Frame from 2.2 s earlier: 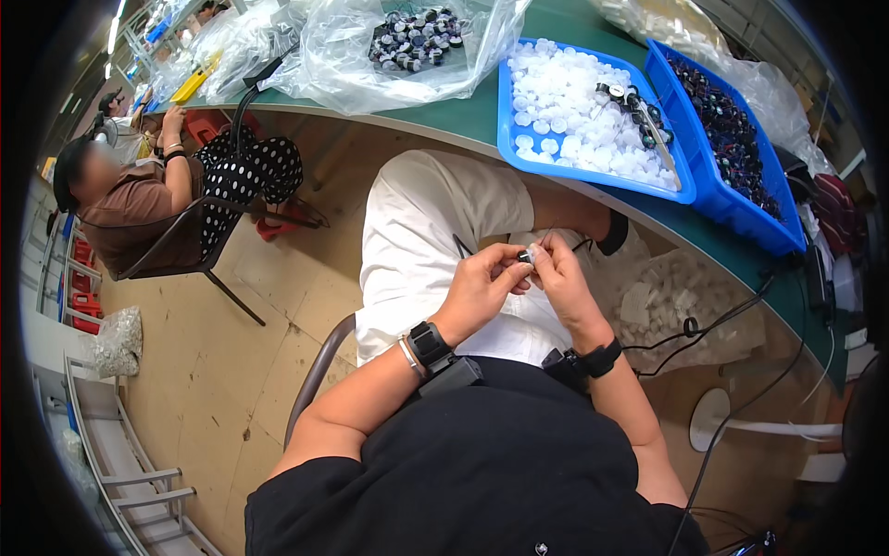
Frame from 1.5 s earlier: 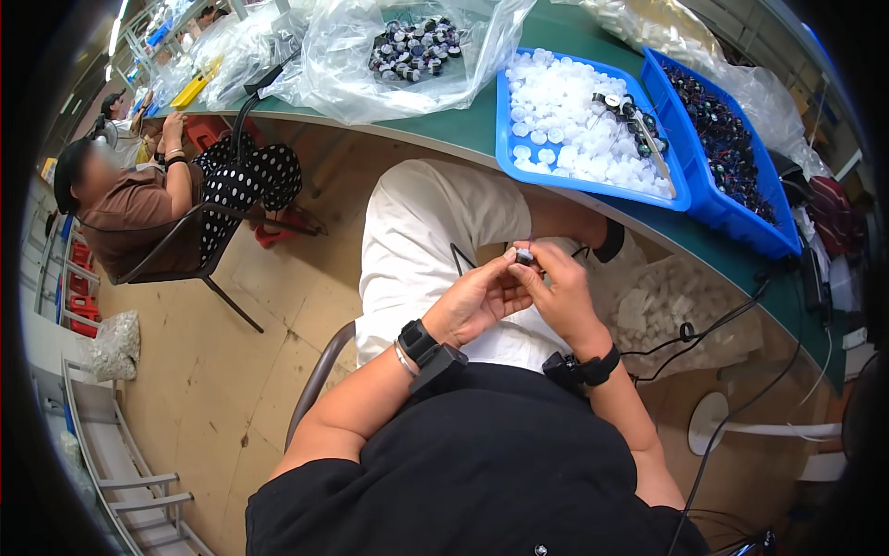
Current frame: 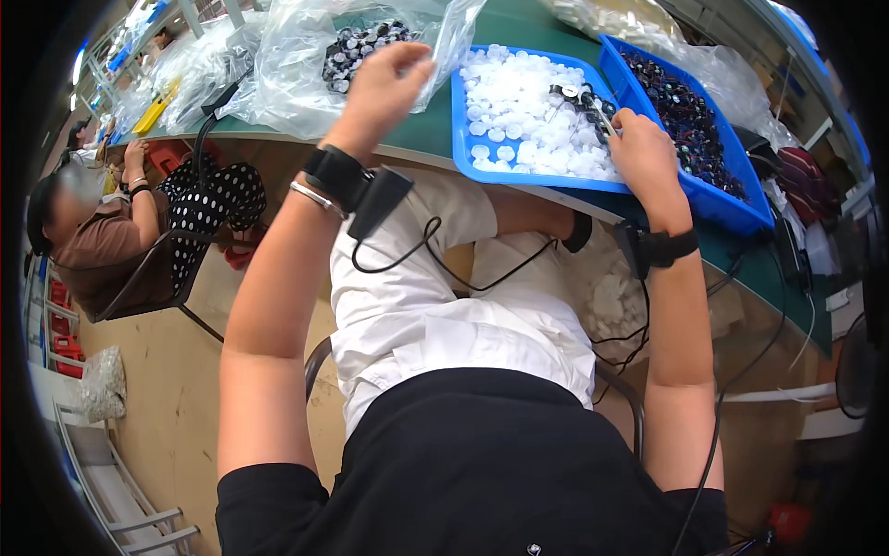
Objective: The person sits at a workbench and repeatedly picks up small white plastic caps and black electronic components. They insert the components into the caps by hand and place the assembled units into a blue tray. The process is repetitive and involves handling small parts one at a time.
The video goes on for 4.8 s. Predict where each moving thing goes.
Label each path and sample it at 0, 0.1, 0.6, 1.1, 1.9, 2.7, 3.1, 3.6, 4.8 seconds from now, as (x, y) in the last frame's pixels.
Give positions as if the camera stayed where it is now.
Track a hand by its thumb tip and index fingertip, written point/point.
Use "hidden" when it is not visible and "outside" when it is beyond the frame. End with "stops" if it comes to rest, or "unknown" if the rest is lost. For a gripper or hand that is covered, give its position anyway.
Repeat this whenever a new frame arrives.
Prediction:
metal tweezers: (606, 120) (605, 121) (584, 40) (535, 70) stops
white plastic cap: hidden hidden hidden hidden hidden (495, 111) (522, 167) (482, 251) (480, 258)
black wired component: hidden hidden hidden hidden hidden (627, 103) (579, 177) (520, 264) (532, 281)
left hand: (426, 63)/(417, 50) (494, 107)/(490, 92) (539, 148)/(538, 124) (543, 150)/(542, 130) (538, 144)/(530, 136) (523, 113)/(524, 104) (509, 168)/(524, 154) (467, 245)/(487, 237) (465, 250)/(480, 239)
right hand: (623, 133)/(627, 129) (620, 134)/(624, 126) (593, 56)/(590, 40) (558, 70)/(573, 75) (575, 94)/(567, 79) (629, 90)/(621, 83) (584, 170)/(576, 172) (508, 262)/(512, 260) (507, 269)/(514, 271)

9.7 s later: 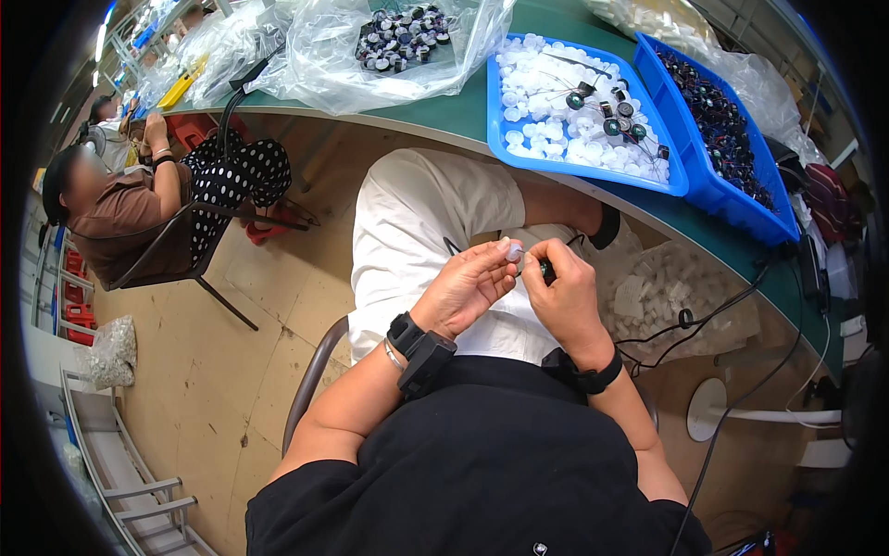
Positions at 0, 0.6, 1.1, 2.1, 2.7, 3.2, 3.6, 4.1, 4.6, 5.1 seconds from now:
white plastic cap: (514, 252) (515, 248) (514, 257) (532, 254) stops
black wired component: (547, 270) (547, 264) (540, 260) (524, 254) stops
left hand: (502, 240)/(516, 246) (508, 248)/(515, 242) (517, 262)/(513, 236) (526, 264)/(529, 251) stops
right hand: (530, 258)/(538, 260) (527, 257)/(528, 252) (522, 263)/(526, 249) (541, 243)/(549, 247) stops

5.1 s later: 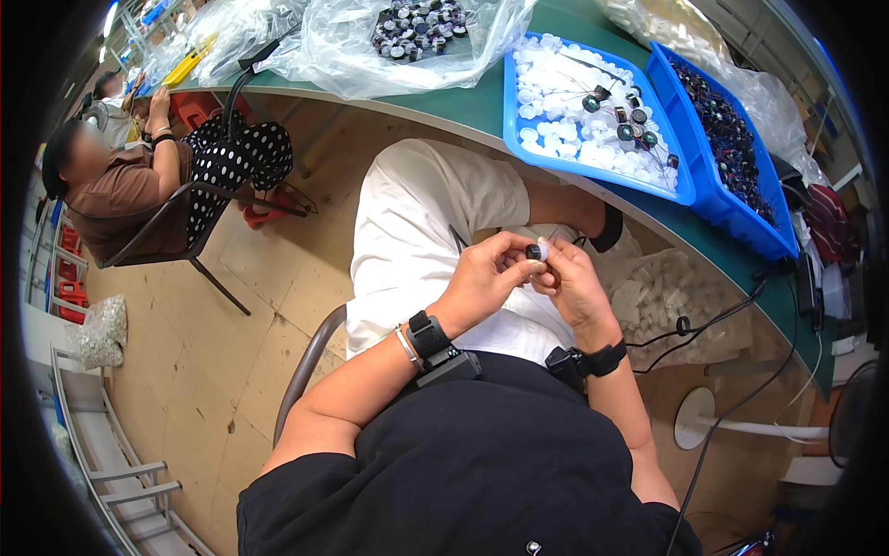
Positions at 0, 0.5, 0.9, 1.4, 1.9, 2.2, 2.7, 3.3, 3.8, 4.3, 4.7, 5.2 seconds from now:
white plastic cap: (542, 249) (539, 250) (535, 250) (532, 249) (513, 98) hidden hidden hidden hidden hidden hidden hidden
white plastic cap: hidden hidden hidden hidden hidden hidden hidden hidden (559, 207) (537, 233) (513, 240) (510, 246)
black wired component: hidden hidden hidden hidden hidden hidden (620, 111) (624, 176) (597, 218) (580, 257) (563, 271) (554, 274)
left hand: (535, 264)/(532, 247) (534, 266)/(532, 250) (532, 260)/(533, 250) (514, 239)/(537, 254) (518, 104)/(522, 101) (480, 28)/(458, 4) (578, 140)/(581, 133) (580, 123)/(584, 113) (559, 195)/(569, 202) (525, 222)/(538, 221) (500, 230)/(516, 226) (499, 225)/(521, 236)
right hand: (546, 239)/(539, 255) (543, 240)/(537, 254) (545, 235)/(539, 250) (517, 262)/(523, 242) (575, 169)/(587, 136) (591, 119)/(597, 98) (629, 101)/(624, 98) (632, 146)/(624, 136) (601, 214)/(592, 207) (559, 239)/(560, 237) (541, 254)/(546, 256) (534, 260)/(539, 263)

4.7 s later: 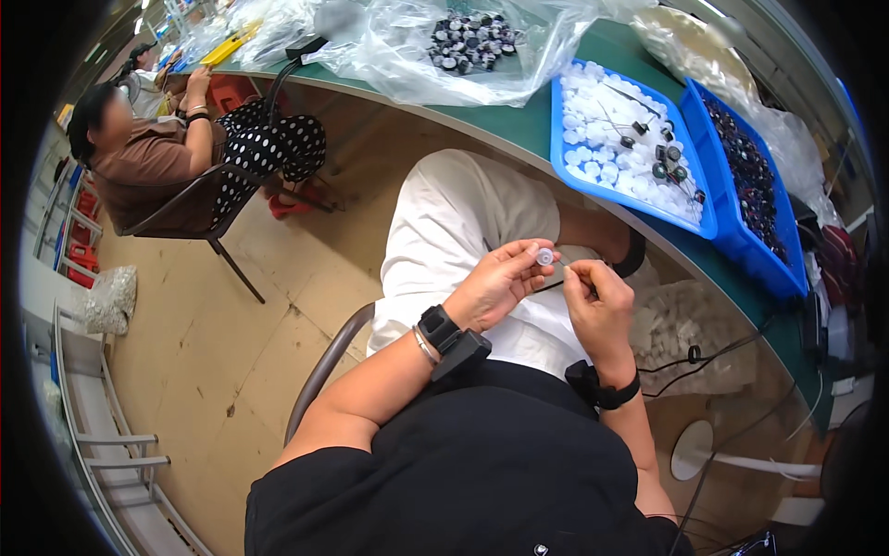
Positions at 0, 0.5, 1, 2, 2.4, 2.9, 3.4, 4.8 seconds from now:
black wired component: (590, 291) (581, 293) (583, 290) (578, 290) (576, 290) (574, 289) stops
left hand: (534, 246)/(549, 244) (533, 242)/(552, 254) (534, 244)/(550, 257) (536, 249)/(553, 262) (538, 263)/(548, 262) (533, 256)/(544, 254) (534, 256)/(549, 262) (541, 258)/(551, 265)
right hand: (571, 272)/(575, 275) (563, 278)/(568, 281) (565, 276)/(570, 279) (561, 278)/(565, 279) (557, 276)/(558, 273) (555, 271)/(557, 270) (558, 275)/(561, 275) (558, 274)/(561, 276)

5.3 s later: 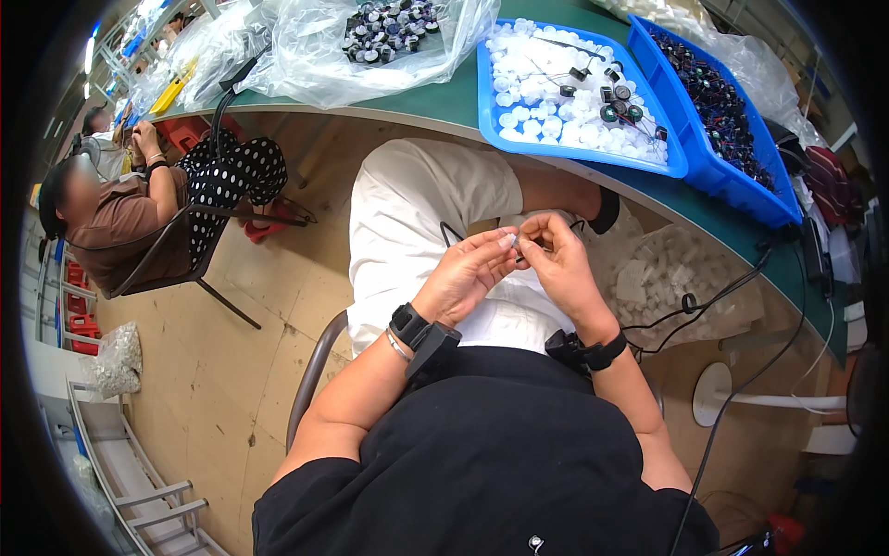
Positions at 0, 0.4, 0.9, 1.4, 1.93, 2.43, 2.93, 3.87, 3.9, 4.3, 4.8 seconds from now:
white plastic cap: (510, 240) (509, 239) (512, 247) (515, 246) (519, 242) (529, 237) (529, 239) (529, 241) (529, 241) (514, 229) (519, 247)
black wired component: (542, 245) hidden hidden hidden (514, 242) (520, 238) (521, 243) (522, 243) (522, 243) (514, 236) (516, 251)
left hand: (505, 238)/(516, 231) (510, 244)/(515, 230) (517, 255)/(511, 234) (518, 255)/(511, 242) (506, 233)/(520, 244) (522, 251)/(517, 232) (523, 256)/(517, 238) (523, 255)/(520, 238) (524, 256)/(521, 239) (502, 231)/(514, 236) (508, 232)/(526, 246)
right hand: (523, 240)/(522, 231) (524, 239)/(519, 232) (519, 244)/(518, 243) (526, 234)/(521, 234) (526, 234)/(529, 232) (532, 228)/(529, 238) (530, 232)/(526, 239) (531, 233)/(529, 238) (531, 233)/(530, 238) (529, 229)/(517, 229) (512, 258)/(521, 242)

